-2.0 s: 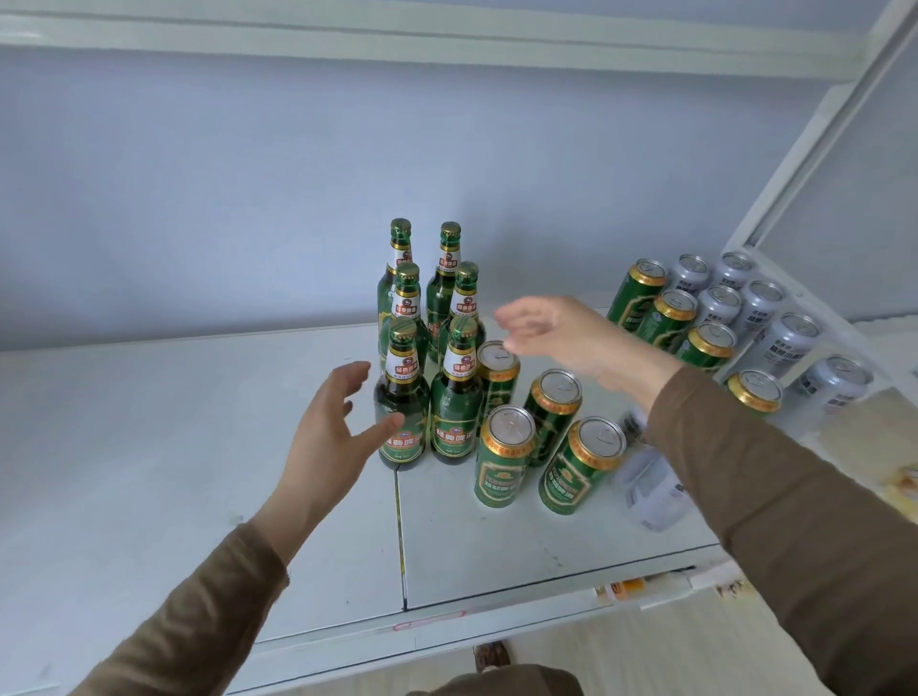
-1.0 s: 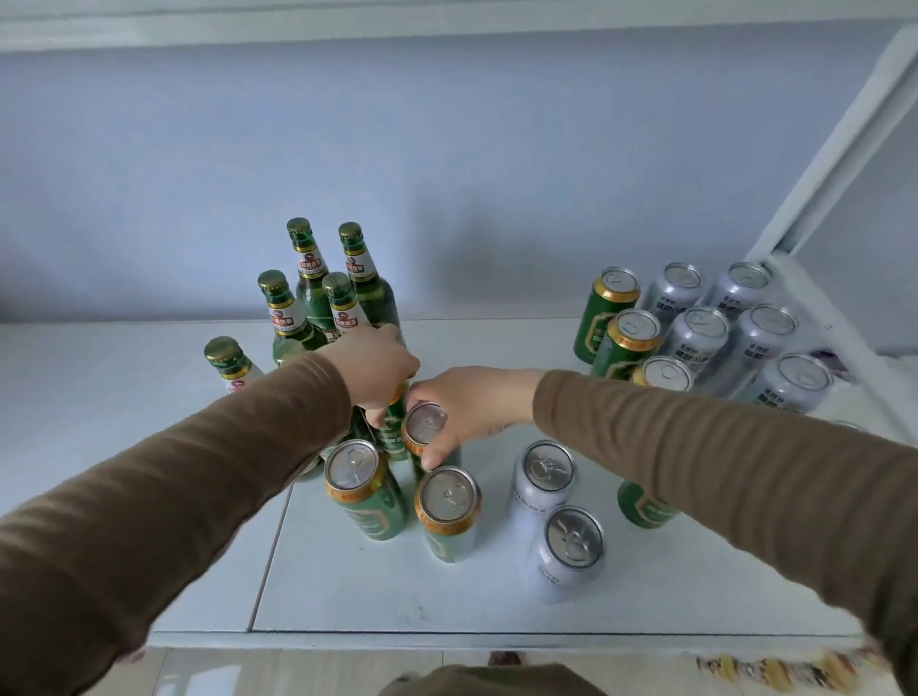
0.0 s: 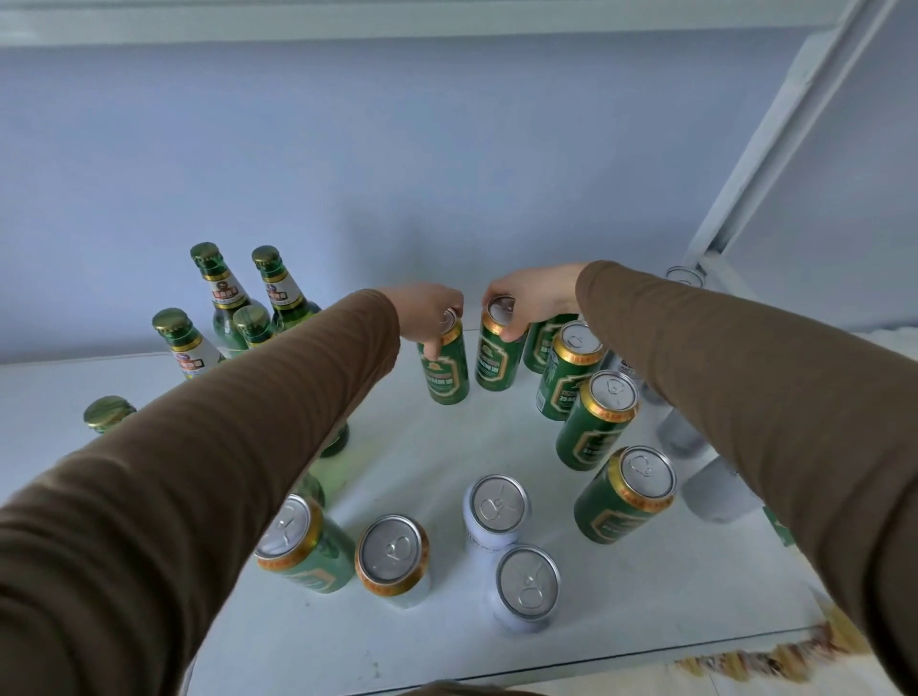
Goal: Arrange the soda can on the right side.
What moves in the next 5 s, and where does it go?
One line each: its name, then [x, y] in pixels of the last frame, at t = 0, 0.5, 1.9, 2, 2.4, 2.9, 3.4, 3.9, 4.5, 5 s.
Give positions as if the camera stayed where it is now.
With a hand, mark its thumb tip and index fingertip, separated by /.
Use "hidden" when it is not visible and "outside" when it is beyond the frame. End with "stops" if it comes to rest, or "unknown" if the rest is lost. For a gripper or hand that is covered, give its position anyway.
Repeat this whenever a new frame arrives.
green can with gold rim: [445, 359] [451, 345] [449, 333] stops
silver can: [495, 517] [495, 517] [495, 517] [495, 517] [496, 524] [511, 570] [766, 576] [699, 462] [683, 449] [678, 441]
silver can: [524, 588] [524, 588] [524, 588] [524, 588] [521, 581] [593, 592] [809, 588] [793, 547] [808, 556] [824, 560]
left hand: [431, 356]/[454, 316] [456, 342]/[464, 304] [405, 568]/[440, 453] [418, 574]/[451, 459] [487, 555]/[527, 480] [510, 605]/[544, 531] [795, 623]/[792, 533] [738, 475]/[722, 405] [710, 460]/[701, 394] [711, 445]/[696, 379]
right hand: [505, 337]/[488, 305] [525, 321]/[480, 297] [482, 509]/[466, 440] [481, 529]/[473, 442] [477, 607]/[538, 457] [574, 643]/[607, 556] [829, 631]/[839, 552] [816, 571]/[824, 507] [796, 552]/[840, 512] [804, 545]/[842, 509]

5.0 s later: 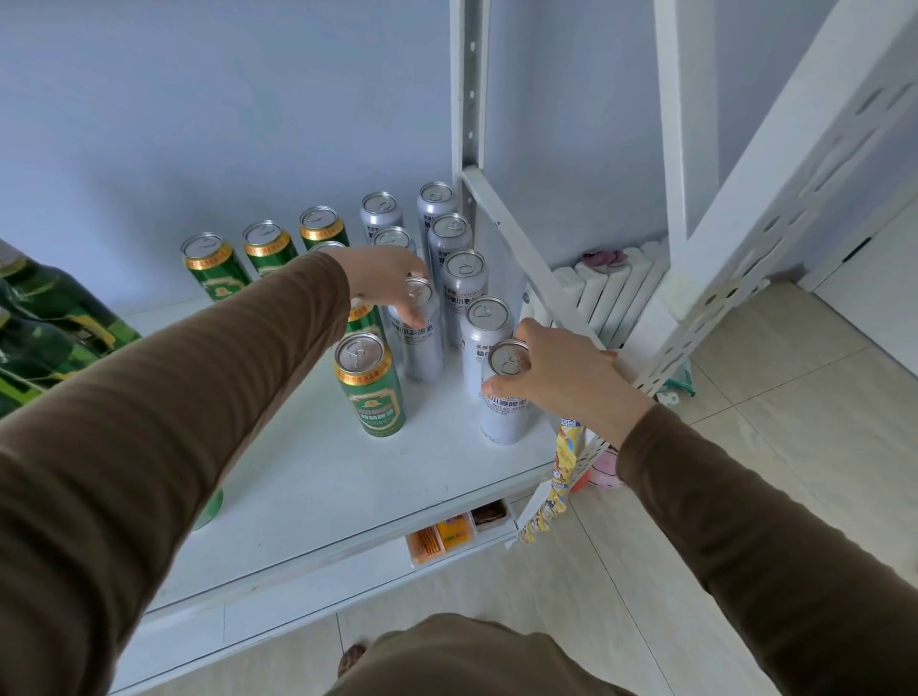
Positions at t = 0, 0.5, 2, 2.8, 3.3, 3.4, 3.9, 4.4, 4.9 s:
green can with gold rim: hidden hidden hidden outside [57, 439] [90, 400] [190, 321] [208, 319] [209, 319]
green can with gold rim: [208, 508] [208, 508] [208, 508] [107, 496] [155, 425] [177, 386] [240, 310] [245, 304] [226, 304]
silver can: [419, 330] [418, 327] hidden [383, 311] stops
silver can: [506, 392] [504, 393] [447, 396] stops
left hand: [427, 323]/[427, 273] [431, 316]/[416, 266] [265, 343]/[250, 271] [12, 513]/[21, 419] [85, 441]/[97, 374] [115, 406]/[121, 339] [210, 320]/[198, 277] [235, 317]/[210, 281] [227, 322]/[205, 281]
right hand: [481, 382]/[517, 348] [481, 386]/[517, 346] [320, 340]/[328, 271] [82, 515]/[78, 416] [154, 438]/[150, 374] [181, 400]/[174, 339] [259, 316]/[250, 270] [296, 301]/[253, 288] [267, 303]/[244, 275]

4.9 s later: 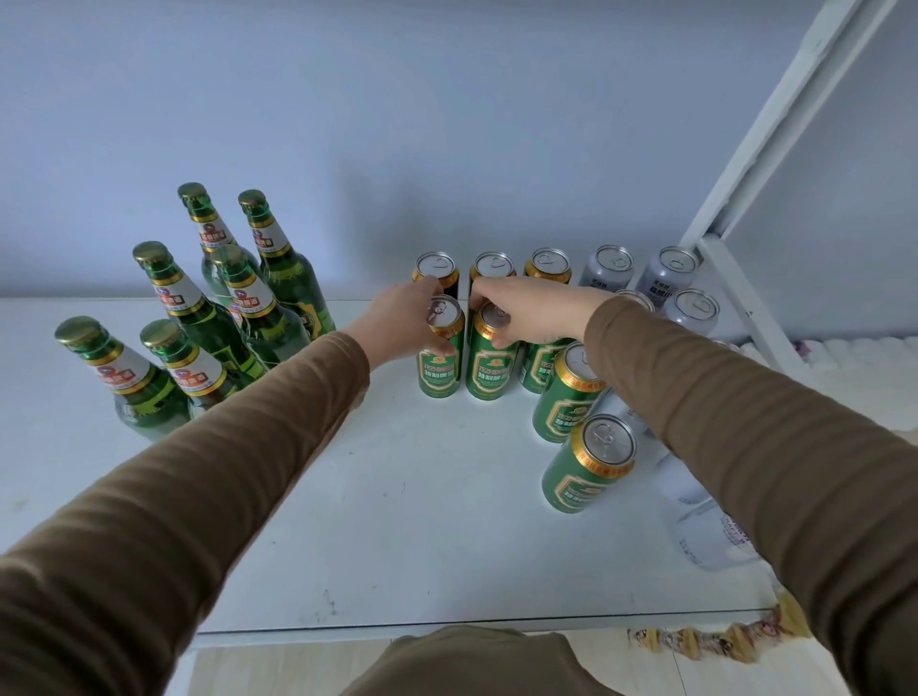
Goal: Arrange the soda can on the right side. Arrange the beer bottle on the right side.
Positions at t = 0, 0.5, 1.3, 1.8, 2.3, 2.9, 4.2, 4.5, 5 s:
green can with gold rim: [587, 464] [587, 464] [587, 464] [583, 467] [455, 421] [437, 407] stops
green can with gold rim: [568, 392] [568, 392] [568, 392] [568, 392] [568, 392] [568, 392] [512, 397] stops
left hand: [452, 355]/[436, 305] [454, 354]/[438, 305] [464, 395]/[464, 332] [453, 451]/[452, 395] [419, 441]/[417, 395] [428, 434]/[413, 367] [447, 409]/[441, 344] [448, 413]/[443, 347] [448, 424]/[439, 345]
right hand: [492, 344]/[474, 307] [495, 343]/[478, 307] [589, 413]/[580, 378] [576, 488]/[580, 416] [445, 438]/[457, 373] [421, 417]/[439, 352] [500, 395]/[524, 342] [499, 400]/[521, 344] [507, 405]/[529, 348]

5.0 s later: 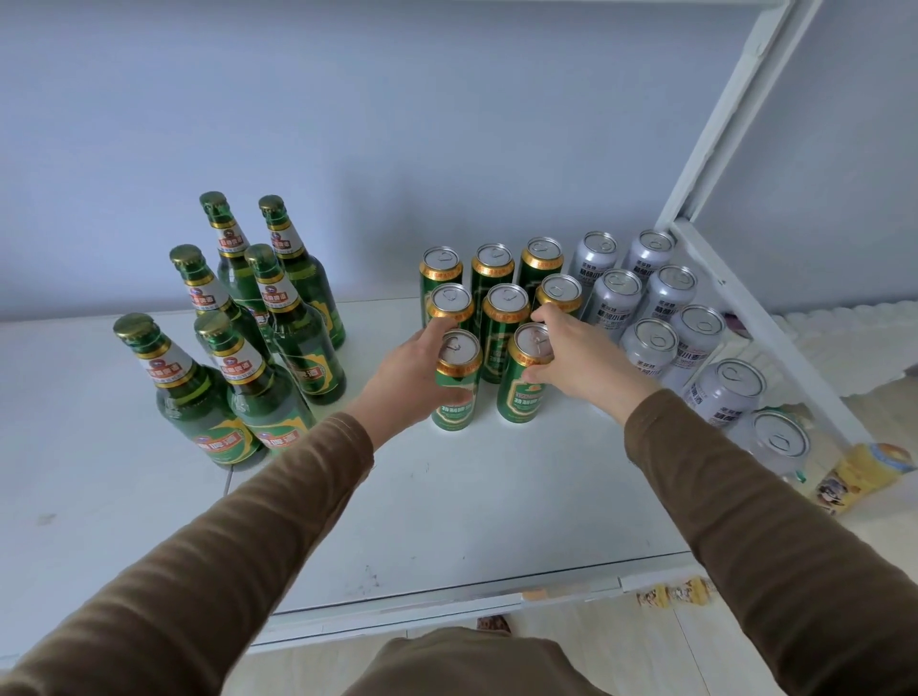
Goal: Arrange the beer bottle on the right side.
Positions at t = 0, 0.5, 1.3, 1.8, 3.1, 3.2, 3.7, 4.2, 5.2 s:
green glass beer bottle: [194, 399] [194, 399] [196, 408] [207, 409] [220, 407] [219, 407] [219, 410] [235, 411] [296, 402]
green glass beer bottle: [261, 393] [261, 393] [255, 404] [285, 399] [295, 400] [292, 401] [288, 405] [319, 396] [384, 385]
left hand: [471, 397]/[456, 326] [358, 419]/[351, 373] [199, 380]/[186, 361] [210, 381]/[199, 358] [216, 407]/[195, 364] [217, 411]/[189, 358] [218, 401]/[184, 346] [230, 385]/[219, 352] [234, 388]/[250, 344]
right hand: [523, 375]/[538, 322] [367, 339]/[376, 306] [218, 376]/[231, 340] [249, 368]/[264, 327] [282, 391]/[295, 348] [284, 395]/[299, 347] [258, 383]/[277, 341] [282, 361]/[298, 337] [335, 260]/[339, 285]

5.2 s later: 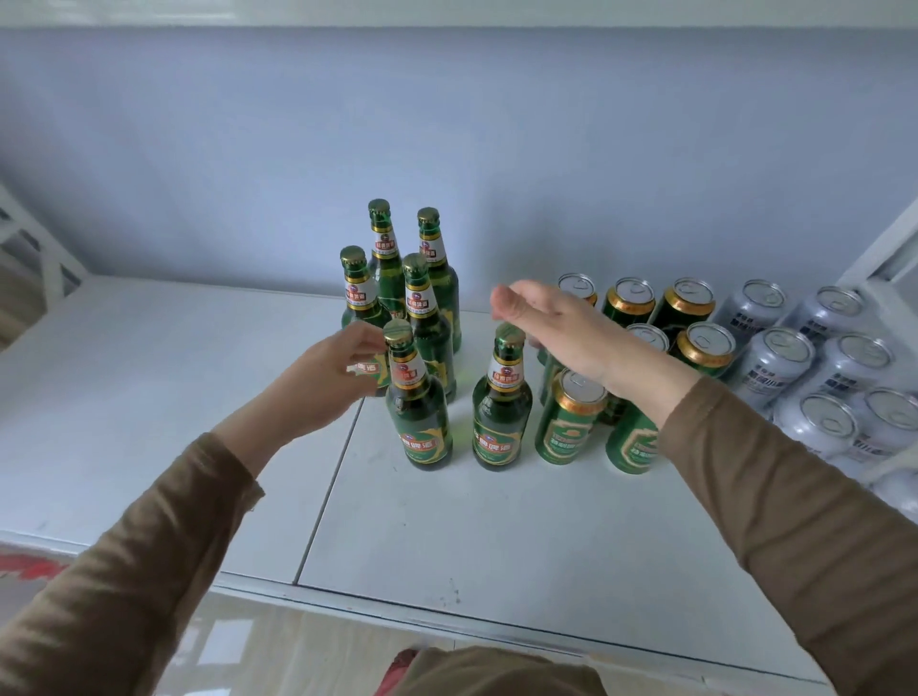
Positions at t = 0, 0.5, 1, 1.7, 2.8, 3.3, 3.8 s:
green glass beer bottle: [366, 316] [366, 330] [403, 322] [435, 328] stops
green glass beer bottle: [427, 333] [423, 323] [474, 331] [499, 340] [505, 347] stops
green glass beer bottle: [387, 265] [387, 265] [387, 265] [387, 265] [381, 274] [417, 267] [447, 268]
green glass beer bottle: [439, 280] [439, 280] [439, 280] [439, 280] [424, 267] [478, 270] [500, 274]
left hand: [371, 384]/[391, 346] [374, 307]/[364, 275] [407, 294]/[409, 275] [437, 308]/[440, 282] [398, 247]/[387, 231] [430, 241]/[422, 235] [463, 247]/[454, 239]
right hand: [497, 288]/[485, 306] [402, 308]/[404, 284] [469, 290]/[470, 283] [497, 300]/[492, 293] [417, 244]/[419, 232] [481, 229]/[479, 225] [507, 236]/[502, 234]

